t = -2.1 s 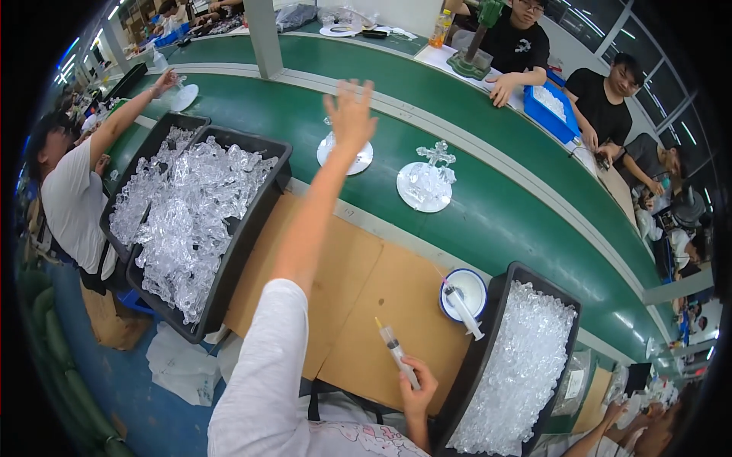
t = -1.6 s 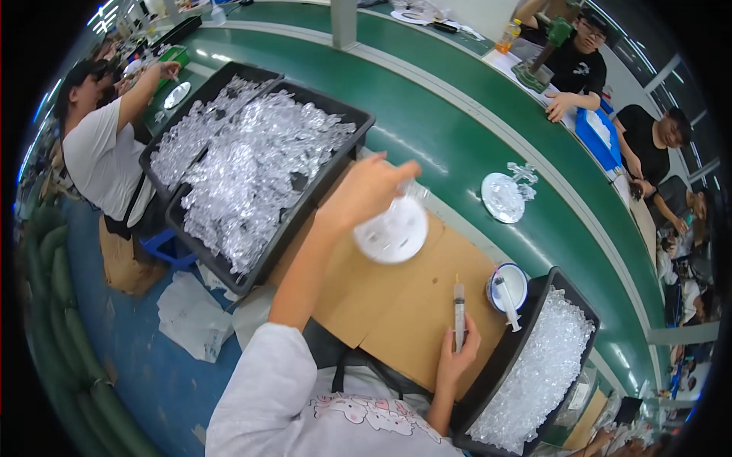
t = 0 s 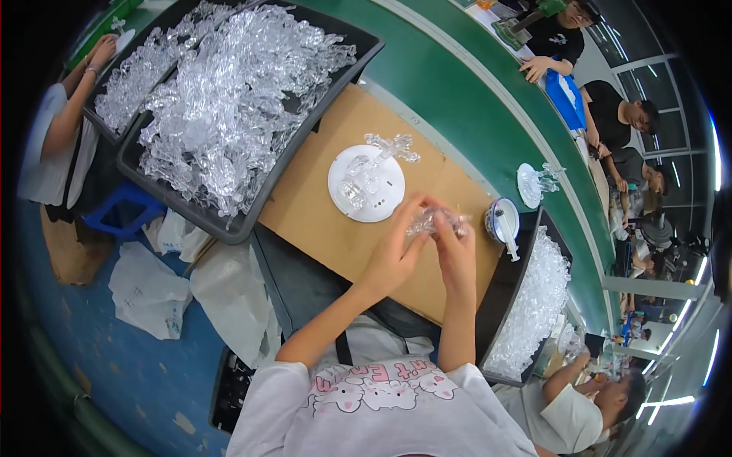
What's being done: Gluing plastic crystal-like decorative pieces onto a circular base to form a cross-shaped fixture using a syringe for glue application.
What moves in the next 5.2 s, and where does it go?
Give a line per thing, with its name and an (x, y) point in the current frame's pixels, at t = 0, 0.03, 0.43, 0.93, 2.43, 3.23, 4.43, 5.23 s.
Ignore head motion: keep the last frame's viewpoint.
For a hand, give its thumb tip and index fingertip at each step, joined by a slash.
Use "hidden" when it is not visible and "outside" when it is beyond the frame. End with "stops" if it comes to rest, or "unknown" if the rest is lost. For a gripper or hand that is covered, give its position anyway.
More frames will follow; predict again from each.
clear plastic figurine: (436, 222) (432, 219) (419, 176) (414, 178) (415, 182) (403, 180) (418, 181) (405, 178)
left hand: (425, 232)/(425, 197) (417, 230)/(413, 195) (360, 209)/(353, 166) (359, 209)/(358, 169) (361, 208)/(367, 184) stops
right hand: (432, 224)/(431, 199) (429, 215)/(429, 195) (418, 174)/(421, 170) (414, 175)/(420, 172) (413, 180)/(417, 177) (405, 179)/(412, 173) (422, 176)/(425, 173) (405, 179)/(412, 172)

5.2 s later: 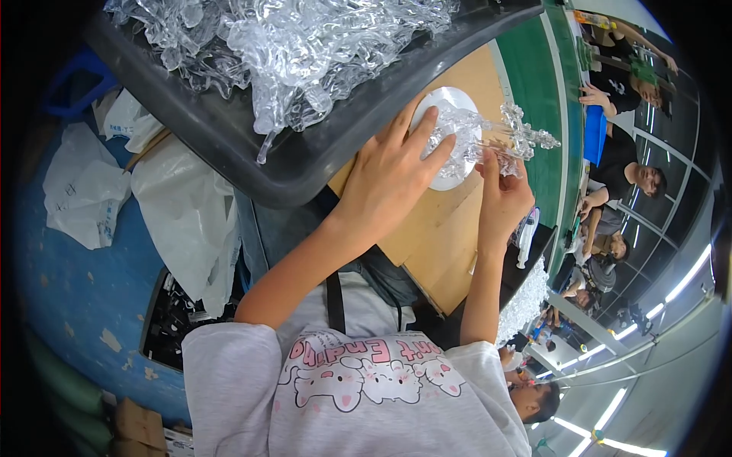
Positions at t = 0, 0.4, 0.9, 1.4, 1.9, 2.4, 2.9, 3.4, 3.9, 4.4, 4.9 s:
white round base with clear cross: (450, 137) (450, 137) (450, 137) (450, 137) (450, 137) (441, 147) (426, 143) (414, 140) (437, 134) (451, 142) (450, 145)
syringe with yellow needle: hidden (498, 241) (498, 241) (498, 241) (498, 241) (498, 241) (498, 241) (498, 241) (490, 243) (506, 279) (513, 282)
clear plastic figurine: (492, 154) (492, 160) (478, 157) (478, 157) (478, 157) (479, 153) (465, 150) (447, 144) (480, 137) (501, 139) (499, 143)
small clear plastic piece: hidden hidden hidden (520, 308) (463, 225) (468, 217) (446, 172) (459, 181) (501, 203) (515, 218) (516, 219)
left hand: (427, 165)/(447, 143) (421, 164)/(444, 140) (394, 165)/(421, 146) (393, 169)/(418, 146) (416, 219)/(444, 199) (443, 226)/(470, 214) (471, 155)/(477, 95) (476, 123)/(476, 112) (549, 124)/(547, 106) (595, 146)/(591, 115) (601, 145)/(592, 113)
right hand: (486, 153)/(492, 146) (475, 165)/(489, 156) (514, 305)/(524, 302) (519, 307)/(522, 306) (481, 231)/(469, 217) (476, 225)/(475, 212) (449, 176)/(455, 170) (471, 221)/(491, 211) (466, 269)/(473, 258) (494, 318)/(486, 306) (500, 322)/(494, 312)

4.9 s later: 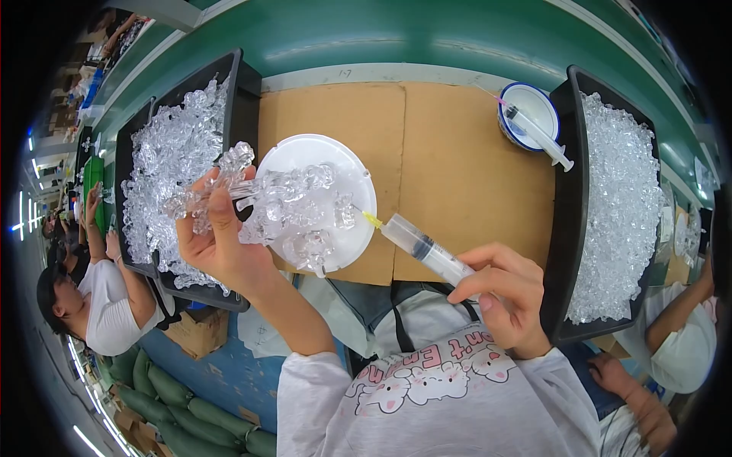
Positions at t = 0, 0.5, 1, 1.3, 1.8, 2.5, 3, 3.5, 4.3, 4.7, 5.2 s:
white round base with clear cross: (309, 202) (309, 201) (311, 204) (327, 221) (331, 231) (337, 232) (336, 232) (333, 231) (333, 230) (332, 228) (276, 231)
syringe with yellow needle: (430, 252) (431, 264) (434, 271) (437, 262) (440, 263) (437, 263) (430, 260) (431, 258) (430, 257) (428, 253) (461, 224)
clear plastic figurine: (300, 181) (292, 179) (296, 184) (316, 202) (335, 219) (340, 220) (339, 221) (336, 222) (332, 224) (325, 223) (249, 213)
small clear plastic piece: (344, 213) (340, 215) (341, 221) (354, 239) (359, 256) (363, 256) (357, 253) (354, 253) (354, 253) (355, 251) hidden
left hand: (213, 191)/(209, 178) (201, 201)/(195, 185) (202, 199)/(200, 187) (227, 212)/(226, 198) (254, 224)/(243, 211) (266, 215)/(256, 205) (265, 217)/(257, 205) (262, 221)/(253, 208) (254, 221)/(248, 212) (251, 220)/(245, 209) (184, 232)/(179, 211)
right hand: (481, 298)/(458, 291) (485, 316)/(461, 306) (491, 324)/(467, 315) (490, 317)/(468, 306) (490, 315)/(472, 304) (492, 317)/(467, 303) (484, 312)/(463, 300) (485, 312)/(465, 301) (486, 309)/(466, 301) (486, 309)/(464, 299) (506, 268)/(487, 265)

